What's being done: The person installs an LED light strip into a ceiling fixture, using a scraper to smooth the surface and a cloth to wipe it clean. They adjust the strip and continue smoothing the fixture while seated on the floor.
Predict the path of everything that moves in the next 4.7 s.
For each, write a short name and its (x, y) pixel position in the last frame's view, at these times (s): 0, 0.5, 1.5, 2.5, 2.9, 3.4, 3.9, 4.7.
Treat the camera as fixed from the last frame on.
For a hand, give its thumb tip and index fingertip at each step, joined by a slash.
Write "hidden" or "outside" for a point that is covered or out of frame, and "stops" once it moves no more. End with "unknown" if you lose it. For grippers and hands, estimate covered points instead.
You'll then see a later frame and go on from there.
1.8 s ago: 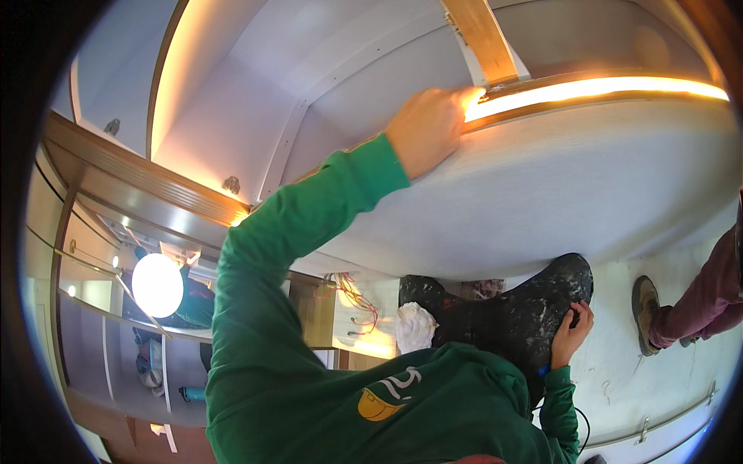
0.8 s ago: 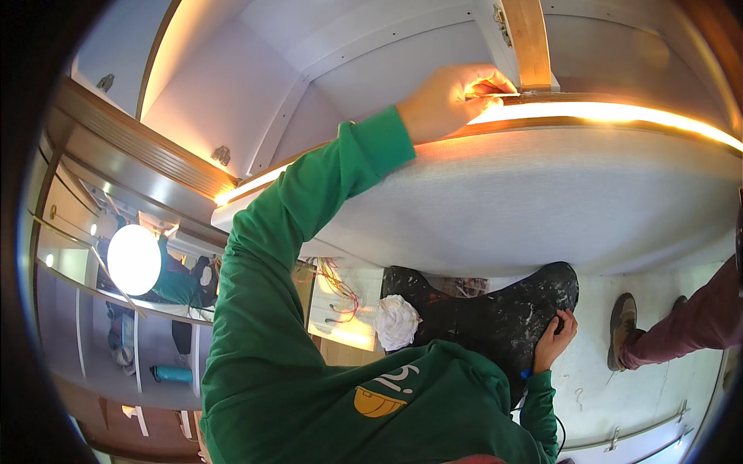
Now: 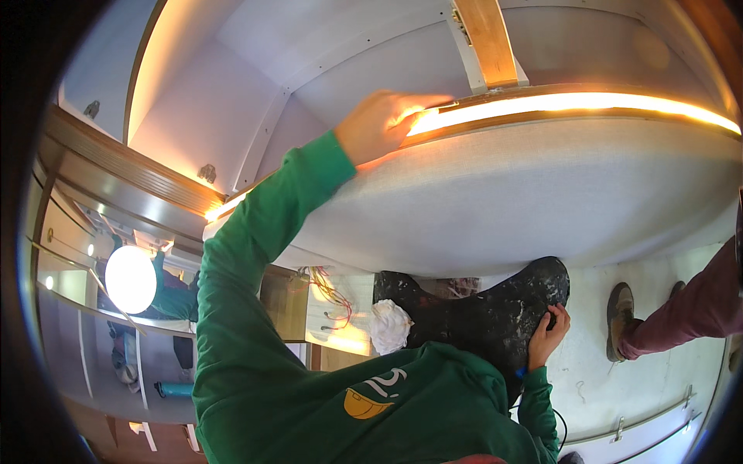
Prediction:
small dark flat scraper: (439, 106) (477, 100) (466, 103) (305, 152) (390, 114) (489, 89) (470, 85) (472, 84)
left hand: (418, 112)/(450, 99) (442, 108)/(467, 98) (426, 114)/(456, 102) (303, 159)/(315, 150) (379, 121)/(397, 111) (465, 99)/(476, 90) (461, 96)/(468, 90) (480, 96)/(479, 97)

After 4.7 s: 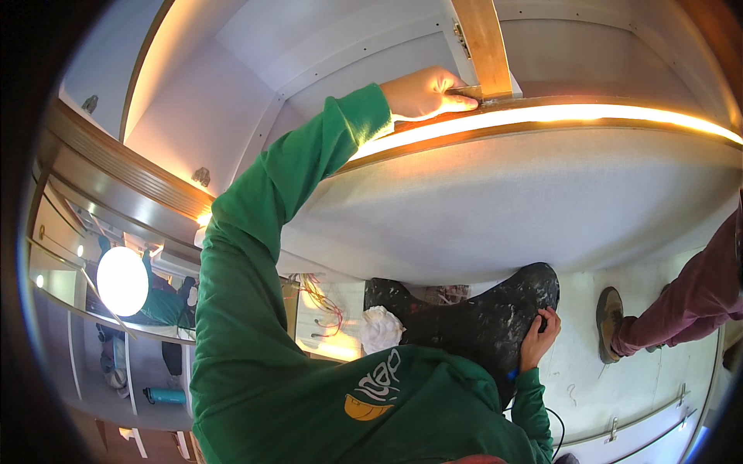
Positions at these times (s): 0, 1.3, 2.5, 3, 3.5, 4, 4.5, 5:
small dark flat scraper: (467, 94) (367, 122) (341, 135) (434, 103) (466, 99) (456, 102) (346, 107) (534, 269)
left hand: (474, 106)/(473, 107) (365, 130)/(376, 126) (334, 142)/(343, 137) (423, 114)/(431, 105) (451, 110)/(452, 105) (443, 112)/(451, 106) (335, 112)/(347, 101) (503, 271)/(515, 247)
right hand: (540, 319)/(541, 313) (540, 318)/(542, 311) (541, 317)/(543, 310) (541, 316)/(542, 309) (540, 316)/(541, 310) (541, 316)/(541, 311) (547, 309)/(551, 302) (540, 272)/(546, 251)

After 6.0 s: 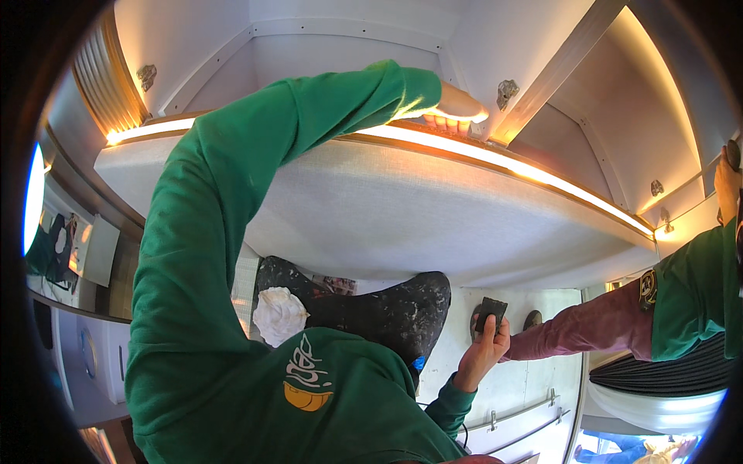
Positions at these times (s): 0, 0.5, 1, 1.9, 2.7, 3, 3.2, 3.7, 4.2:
small dark flat scraper: (491, 316) (489, 311) (501, 294) (467, 129) (432, 119) (462, 128) (361, 105) (414, 116) (409, 116)
left hand: (483, 118)/(461, 132) (419, 96)/(396, 118) (357, 86)/(330, 106) (318, 52)/(300, 66) (317, 35)/(295, 51) stops
right hand: (494, 317)/(492, 310) (491, 314)/(490, 307) (505, 297)/(502, 292) (476, 128)/(469, 128) (441, 129)/(441, 130) (452, 126)/(449, 126) (393, 110)/(380, 110) (413, 114)/(399, 115) (405, 114)/(395, 115)

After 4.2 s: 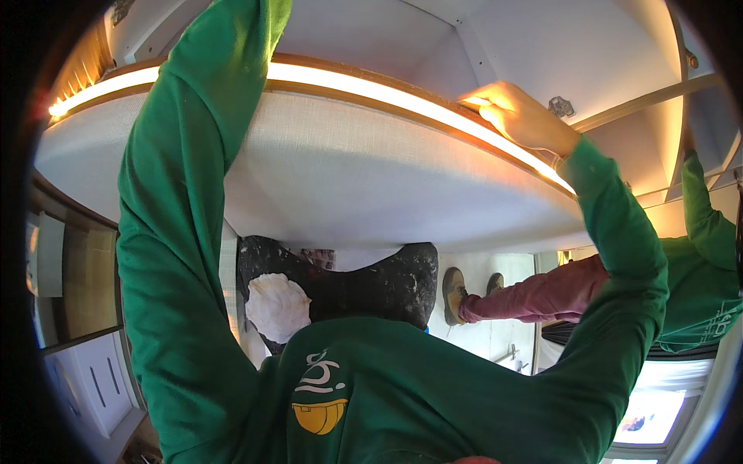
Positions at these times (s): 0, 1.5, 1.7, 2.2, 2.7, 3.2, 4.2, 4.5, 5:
small dark flat scraper: (470, 106) (396, 73) (506, 128) (504, 126) (492, 119) (488, 116) (500, 119) (520, 135) (513, 130)
right hand: (471, 104)/(450, 98) (434, 93)/(414, 82) (498, 124)/(484, 112) (502, 127)/(489, 116) (492, 119)/(478, 106) (484, 111)/(468, 97) (510, 123)/(498, 110) (515, 135)/(504, 121) (522, 132)/(508, 115)

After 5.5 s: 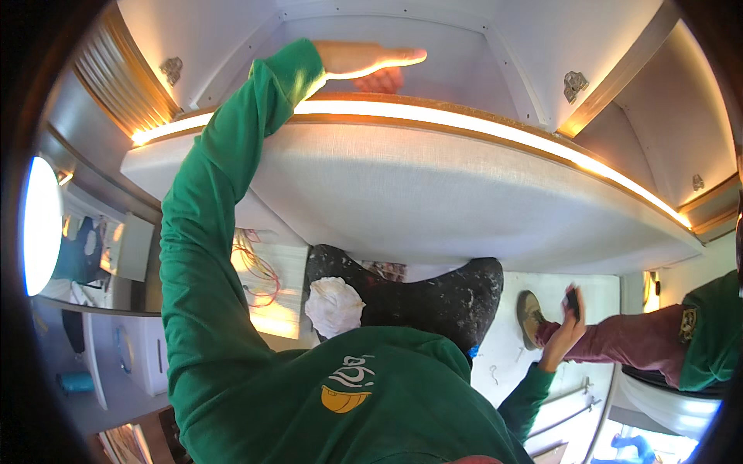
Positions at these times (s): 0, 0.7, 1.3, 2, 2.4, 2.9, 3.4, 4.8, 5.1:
small dark flat scraper: (572, 304) (546, 319) (547, 321) (547, 314) (553, 320) (596, 291) (534, 117) (423, 90) (475, 100)
left hand: (424, 57)/(391, 74) (553, 88)/(487, 103) (406, 76)/(340, 88) (225, 102)/(211, 113) (367, 76)/(364, 92) (470, 71)/(474, 93) (421, 22)/(429, 32) (397, 14)/(400, 11) (399, 11)/(400, 9)
right hand: (574, 311)/(578, 290) (547, 326)/(552, 310) (547, 327)/(550, 314) (546, 321)/(547, 310) (553, 326)/(555, 313) (598, 298)/(600, 275) (551, 124)/(531, 115) (447, 94)/(446, 97) (465, 96)/(467, 99)

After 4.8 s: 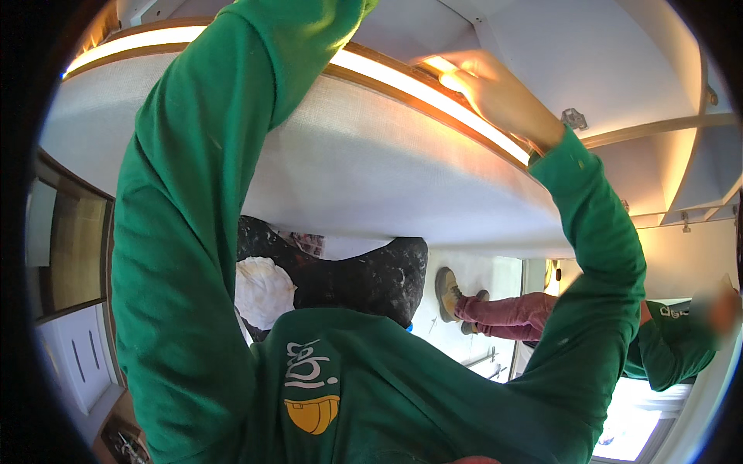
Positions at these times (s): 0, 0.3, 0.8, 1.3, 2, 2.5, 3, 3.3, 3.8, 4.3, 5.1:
small dark flat scraper: (430, 70) (482, 100) (446, 76) (435, 70) (411, 60) (452, 82) (501, 116) (529, 140) (531, 143) (528, 138) (536, 145)
right hand: (461, 85)/(448, 84) (479, 95)/(469, 94) (461, 80)/(446, 76) (446, 69)/(426, 65) (440, 78)/(417, 67) (477, 97)/(458, 88) (521, 126)/(506, 120) (536, 141)/(528, 135) (540, 145)/(542, 147) (537, 146)/(532, 138) (542, 150)/(538, 141)

